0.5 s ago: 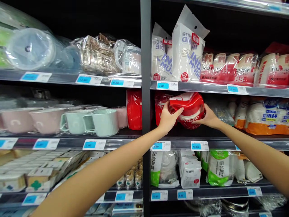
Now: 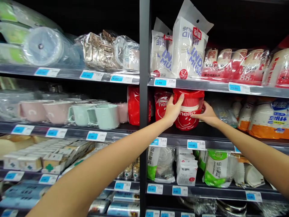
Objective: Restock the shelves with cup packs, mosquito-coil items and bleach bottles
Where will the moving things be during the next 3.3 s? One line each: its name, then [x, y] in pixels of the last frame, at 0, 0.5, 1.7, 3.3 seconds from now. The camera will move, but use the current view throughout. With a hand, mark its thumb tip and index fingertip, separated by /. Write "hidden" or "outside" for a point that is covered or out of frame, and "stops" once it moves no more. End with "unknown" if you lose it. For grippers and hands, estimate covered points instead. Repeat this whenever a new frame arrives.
red hello smiley cup pack: [188, 109] [184, 113] [164, 110] hidden
left hand: [183, 93]/[180, 92] [180, 89]/[175, 91] [173, 134]/[170, 117] outside
right hand: [189, 116]/[195, 102] [189, 111]/[190, 106] [166, 108]/[171, 105] outside

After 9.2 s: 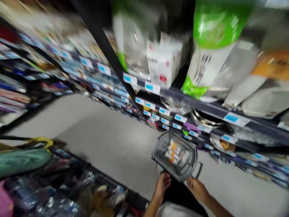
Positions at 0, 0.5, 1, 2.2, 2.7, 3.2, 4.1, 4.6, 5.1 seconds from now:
clear plastic cup pack with orange band: [174, 150] [174, 150] [172, 147] [181, 163] [238, 185] hidden outside outside outside
left hand: [166, 169]/[168, 173] [165, 167]/[166, 170] [160, 170]/[163, 174] [171, 170]/[172, 159] outside/[222, 175] unknown
right hand: [185, 181]/[187, 185] [178, 169]/[180, 170] [172, 156]/[173, 153] [189, 167]/[185, 155] outside/[249, 180] unknown

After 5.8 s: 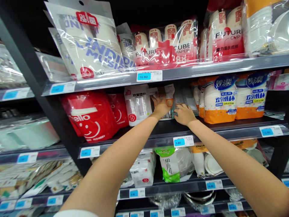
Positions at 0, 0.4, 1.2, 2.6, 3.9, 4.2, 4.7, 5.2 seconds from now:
left hand: [171, 108]/[164, 94] [171, 107]/[164, 93] [168, 109]/[164, 95] outside outside outside outside outside
right hand: [175, 115]/[174, 113] [175, 115]/[174, 113] [175, 114]/[174, 113] outside outside outside outside outside

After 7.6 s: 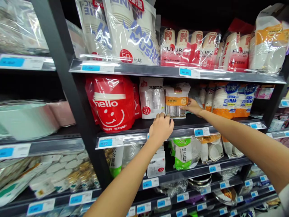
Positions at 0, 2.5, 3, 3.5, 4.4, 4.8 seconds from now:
clear plastic cup pack with orange band: hidden outside outside [235, 212] [186, 106] [179, 103]
left hand: [171, 119]/[169, 120] outside outside [227, 190]/[236, 190] [180, 104]/[179, 114] [177, 114]/[175, 109]

